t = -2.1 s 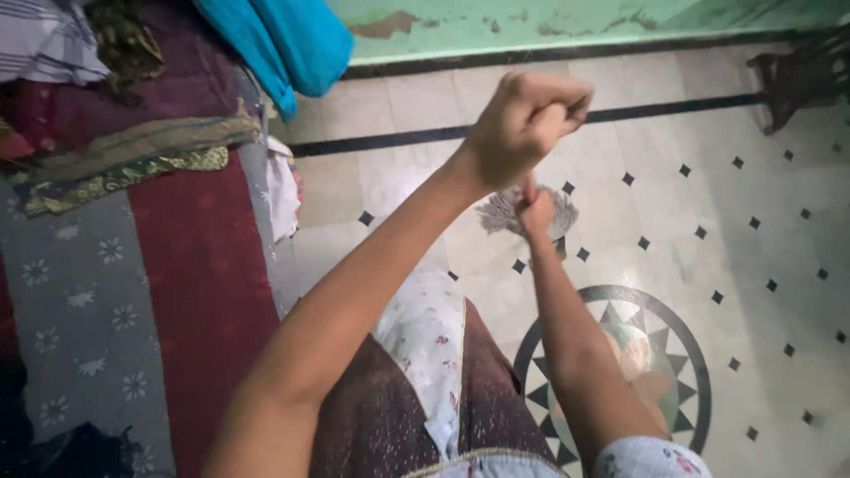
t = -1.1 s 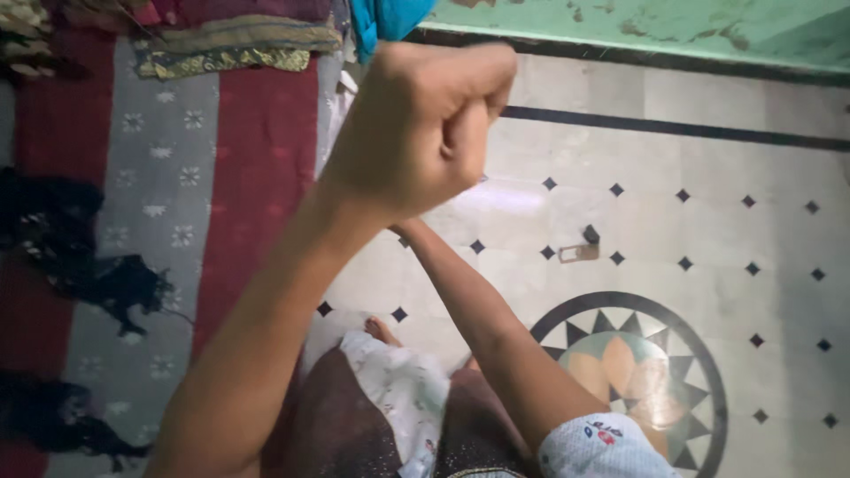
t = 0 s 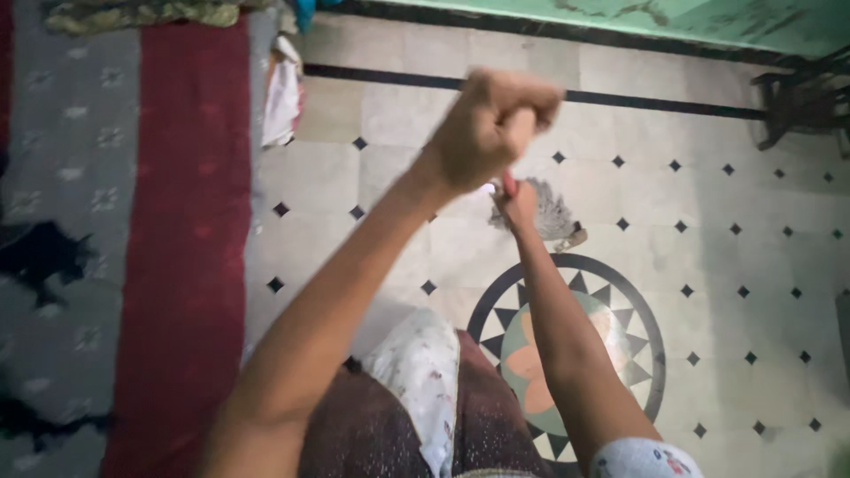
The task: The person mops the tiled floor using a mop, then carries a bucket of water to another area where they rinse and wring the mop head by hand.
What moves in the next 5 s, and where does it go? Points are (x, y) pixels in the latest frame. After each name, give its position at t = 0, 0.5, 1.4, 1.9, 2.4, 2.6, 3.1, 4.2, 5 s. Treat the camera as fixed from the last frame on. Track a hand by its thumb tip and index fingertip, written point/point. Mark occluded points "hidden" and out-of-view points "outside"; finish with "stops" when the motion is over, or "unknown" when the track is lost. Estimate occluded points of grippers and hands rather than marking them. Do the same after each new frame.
red-handled string mop: (515, 194) (247, 195) (237, 177) (263, 192) (475, 174) (554, 195) (509, 234) (341, 361) (685, 410)
left hand: (512, 123)/(515, 130) (290, 163)/(298, 178) (261, 36)/(271, 63) (174, 73)/(172, 85) (434, 16)/(435, 36) (566, 78)/(579, 99) (479, 221)/(484, 235) outside outside
right hand: (495, 189)/(504, 191) (293, 189)/(300, 188) (267, 180)/(276, 183) (272, 208)/(275, 199) (455, 187)/(464, 182) (531, 208)/(541, 206) (489, 220)/(494, 217) (331, 302)/(343, 296) (654, 333)/(656, 335)

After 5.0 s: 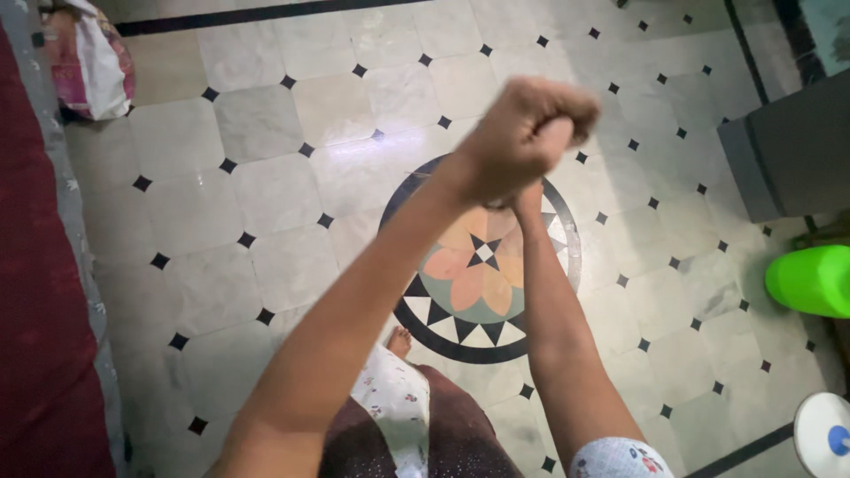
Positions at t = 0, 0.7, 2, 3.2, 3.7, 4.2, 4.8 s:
red-handled string mop: (499, 204) (259, 187) (321, 236) (501, 373) outside outside (512, 424)
left hand: (544, 128)/(552, 138) outside (129, 162)/(188, 191) (648, 427)/(654, 468) outside outside outside
right hand: (506, 173)/(509, 175) (261, 162)/(256, 145) (329, 224)/(319, 212) (424, 266)/(437, 256) (135, 391)/(165, 393) (155, 416)/(181, 401) (464, 341)/(475, 338)

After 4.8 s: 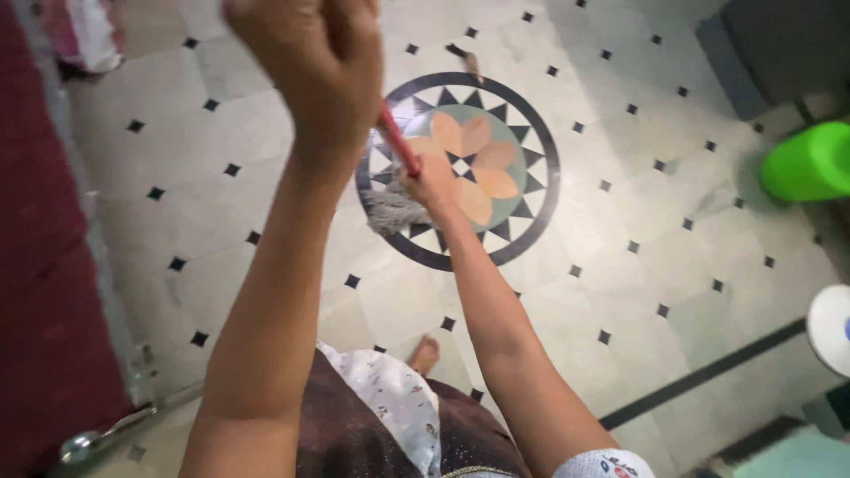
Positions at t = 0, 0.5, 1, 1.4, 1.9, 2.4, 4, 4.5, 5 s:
red-handled string mop: (409, 169) (571, 215) (371, 255) (146, 377) (57, 433) (330, 269) (522, 410) (560, 394) outside
left hand: outside/(348, 33) (594, 139)/(597, 149) (284, 182)/(276, 201) outside outside unknown
right hand: (400, 173)/(414, 175) (552, 210)/(556, 215) (382, 219)/(393, 229) (158, 309)/(172, 298) (101, 364)/(104, 351) (314, 282)/(329, 277) (517, 389)/(515, 399) (559, 380)/(563, 378) outside

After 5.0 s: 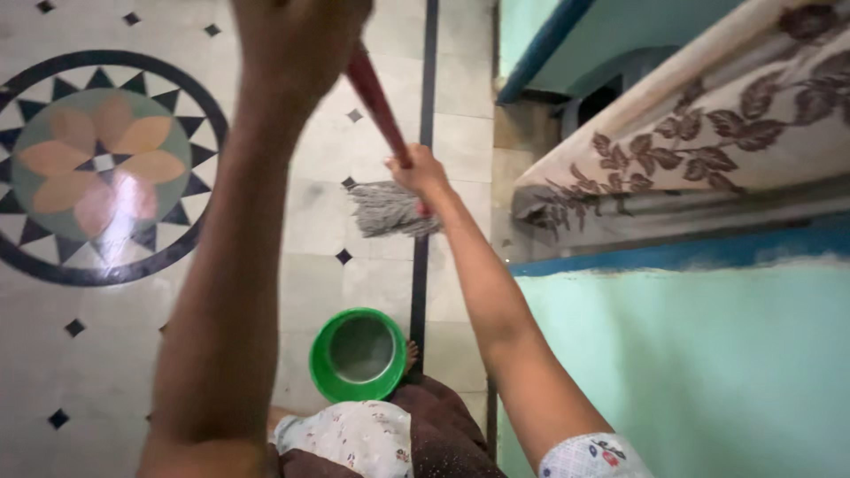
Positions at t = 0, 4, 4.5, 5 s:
red-handled string mop: (404, 165) (129, 411) (274, 295) (334, 261)
left hand: outside/(340, 7) outside outside unknown
right hand: (387, 162)/(395, 169) outside (209, 393)/(225, 385) (434, 314)/(444, 280)

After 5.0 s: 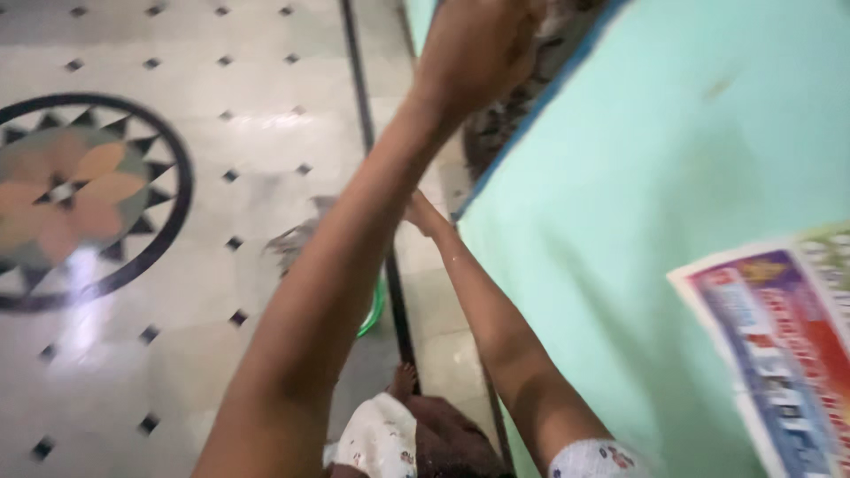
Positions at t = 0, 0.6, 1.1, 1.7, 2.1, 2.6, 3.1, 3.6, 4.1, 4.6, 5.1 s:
red-handled string mop: (303, 239) (508, 144) (433, 222) (433, 222) (433, 222) (433, 222) (433, 222) (433, 222) hidden hidden hidden
green plastic bucket: (372, 308) (372, 308) (372, 308) (372, 308) (372, 308) (351, 309) (359, 332) outside outside outside outside
right hand: (387, 203)/(390, 176) (522, 127)/(527, 131) (529, 132)/(546, 135) (425, 229)/(428, 233) (380, 232)/(363, 243) (369, 252)/(370, 253) (387, 304)/(383, 297) (317, 455)/(320, 440) outside outside outside

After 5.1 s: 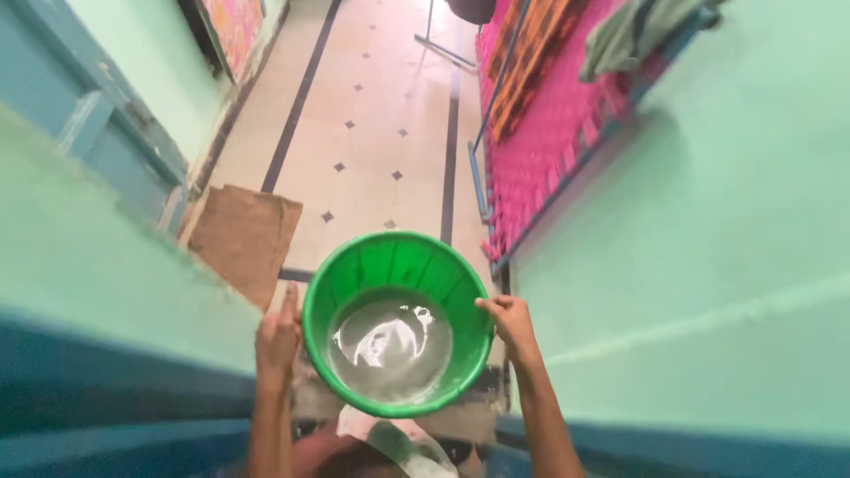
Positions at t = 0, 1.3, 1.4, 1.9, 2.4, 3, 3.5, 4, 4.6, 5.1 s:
green plastic bucket: (397, 324) (394, 61) (394, 67) (404, 75) (398, 44) stops
left hand: (288, 306)/(296, 349) (360, 63)/(356, 84) (363, 68)/(362, 89) (379, 76)/(374, 92) (377, 74)/(366, 83) outside outside outside outside outside
right hand: (480, 314)/(485, 325) (428, 64)/(432, 69) (422, 64)/(426, 69) (432, 80)/(434, 80) (409, 27)/(408, 35) outside outside outside outside outside

